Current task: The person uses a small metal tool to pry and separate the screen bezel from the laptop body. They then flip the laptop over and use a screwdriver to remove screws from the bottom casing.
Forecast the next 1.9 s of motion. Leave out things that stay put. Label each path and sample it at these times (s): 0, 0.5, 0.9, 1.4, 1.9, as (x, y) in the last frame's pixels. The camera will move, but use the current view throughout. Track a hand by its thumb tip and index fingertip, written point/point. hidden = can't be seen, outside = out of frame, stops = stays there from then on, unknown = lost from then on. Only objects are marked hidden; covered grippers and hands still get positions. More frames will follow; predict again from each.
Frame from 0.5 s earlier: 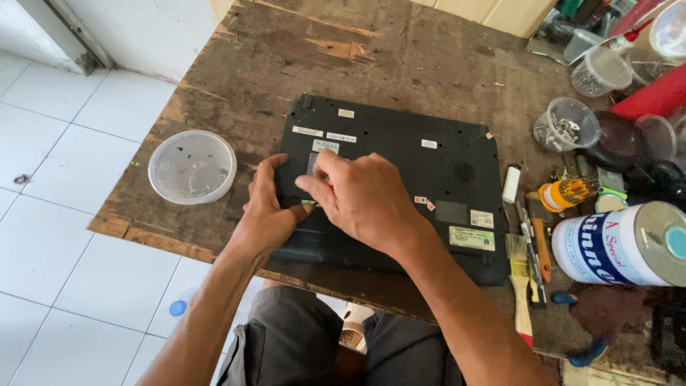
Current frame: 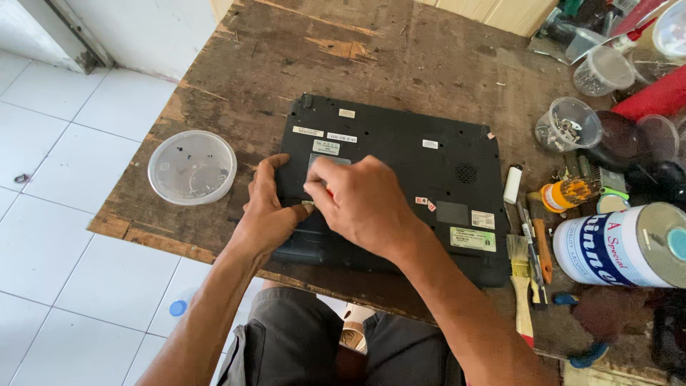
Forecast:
right hand: (306, 185)/(321, 190) (302, 183)/(306, 174) (303, 178)/(310, 179) (302, 175)/(319, 181) (300, 189)/(309, 165)

